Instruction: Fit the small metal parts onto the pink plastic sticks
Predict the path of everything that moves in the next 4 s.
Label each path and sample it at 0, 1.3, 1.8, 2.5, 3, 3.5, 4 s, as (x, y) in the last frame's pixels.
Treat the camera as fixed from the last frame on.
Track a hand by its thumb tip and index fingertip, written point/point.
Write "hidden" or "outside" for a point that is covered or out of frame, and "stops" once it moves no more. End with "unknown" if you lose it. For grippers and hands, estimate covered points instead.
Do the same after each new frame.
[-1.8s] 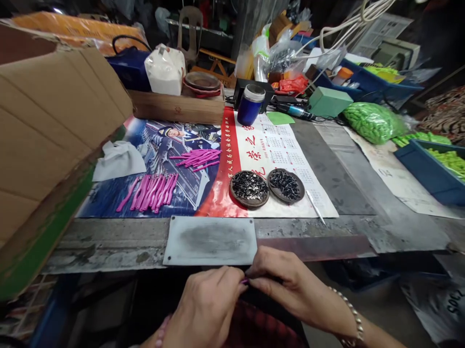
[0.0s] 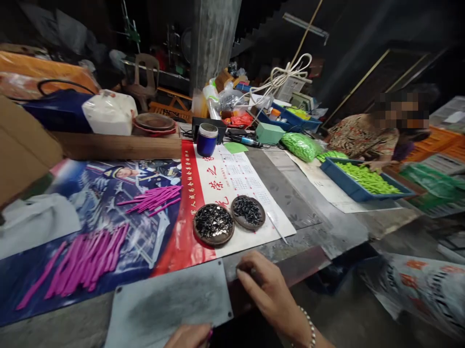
pink plastic stick: hidden hidden hidden (176, 337) (179, 326) (185, 328) (188, 335)
small silver metal part: hidden hidden hidden hidden (195, 326) (188, 332) (189, 336)
right hand: (240, 269)/(240, 277) (221, 245)/(224, 240) (204, 298)/(208, 290) (196, 334)/(182, 343) (199, 323)/(191, 331) (189, 332)/(184, 337) (193, 335)/(184, 345)

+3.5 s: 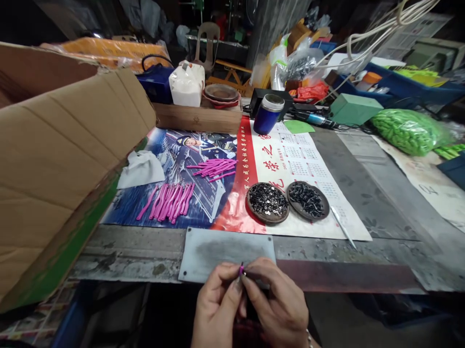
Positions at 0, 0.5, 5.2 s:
pink plastic stick: (241, 271) (246, 277) (235, 279)
small silver metal part: (245, 275) (247, 278) (237, 285)
left hand: (241, 279)/(242, 274) (242, 286)/(248, 291) (234, 285)/(237, 287)
right hand: (246, 275)/(243, 276) (250, 279)/(245, 282) (244, 303)/(243, 303)

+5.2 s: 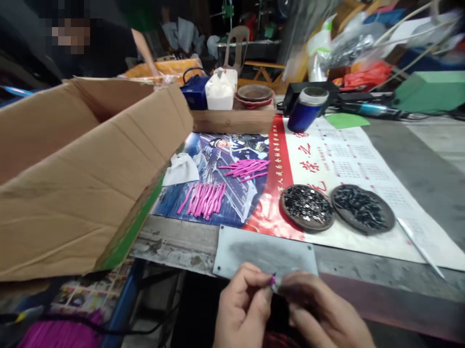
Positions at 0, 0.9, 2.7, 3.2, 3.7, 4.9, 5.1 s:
pink plastic stick: (272, 280) (283, 301) (286, 302) (279, 289) (277, 282) (273, 284) hidden
small silver metal part: (275, 287) (287, 305) (287, 304) (283, 294) (280, 285) hidden hidden
left hand: (272, 286)/(275, 290) (283, 310)/(280, 310) unknown
right hand: (284, 306)/(282, 307) (293, 295)/(312, 268) (295, 311)/(280, 312) (287, 297)/(277, 291) (284, 289)/(270, 283) (276, 286)/(270, 288) (282, 289)/(272, 294)

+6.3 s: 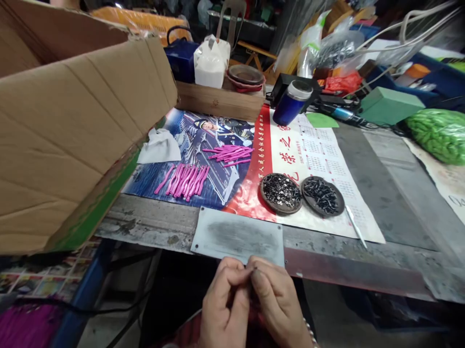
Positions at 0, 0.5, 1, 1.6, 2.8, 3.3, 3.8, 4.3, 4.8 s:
pink plastic stick: hidden (251, 269) (251, 270) (251, 271) (248, 274) (248, 275) (246, 269) (245, 265) (243, 261)
small silver metal part: hidden (253, 271) (253, 272) (253, 273) (250, 276) (250, 277) (249, 273) (247, 268) (246, 264)
left hand: (244, 280)/(256, 283) (243, 277)/(252, 274) (249, 277)/(254, 277) (242, 280)/(249, 279) (240, 282)/(248, 282) (241, 282)/(247, 283) (242, 274)/(244, 270) (243, 277)/(245, 275) (243, 270)/(241, 263)
right hand: (252, 271)/(252, 298) (252, 270)/(252, 276) (257, 261)/(255, 288) (246, 271)/(256, 283) (256, 268)/(249, 295) (243, 281)/(245, 290) (255, 260)/(253, 295) (245, 264)/(249, 292) (252, 266)/(243, 264)

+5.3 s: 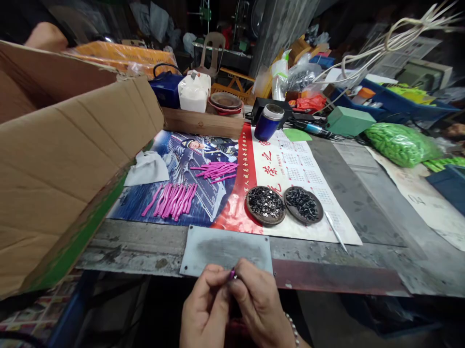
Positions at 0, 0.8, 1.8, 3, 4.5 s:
pink plastic stick: (233, 275) (210, 251) (230, 263) (240, 271) (242, 286)
small silver metal part: (235, 276) hidden hidden (243, 274) (245, 288)
left hand: (230, 283)/(230, 277) (217, 258)/(212, 257) (234, 269)/(232, 268) (237, 279)/(241, 279) (242, 295)/(242, 292)
right hand: (232, 284)/(235, 298) (277, 262)/(267, 272) (246, 268)/(237, 263) (244, 274)/(244, 281) (240, 288)/(243, 298)

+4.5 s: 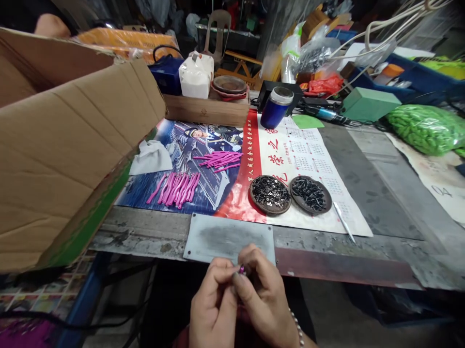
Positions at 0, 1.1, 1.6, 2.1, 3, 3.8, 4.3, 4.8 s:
pink plastic stick: (242, 271) (237, 268) (232, 261) hidden hidden (230, 272) stops
small silver metal part: (244, 273) (239, 270) (234, 263) hidden hidden (233, 273) stops
left hand: (241, 279)/(241, 276) (231, 277)/(238, 273) (228, 271)/(232, 265) (225, 277)/(231, 281) (231, 278)/(239, 279) (224, 279)/(233, 280) (223, 279)/(230, 281) (225, 276)/(232, 277)
right hand: (239, 272)/(243, 282) (234, 270)/(237, 279) (237, 264)/(228, 262) (230, 267)/(231, 289) (234, 263)/(243, 297) (229, 278)/(229, 279) (229, 272)/(231, 288) (228, 267)/(232, 291)

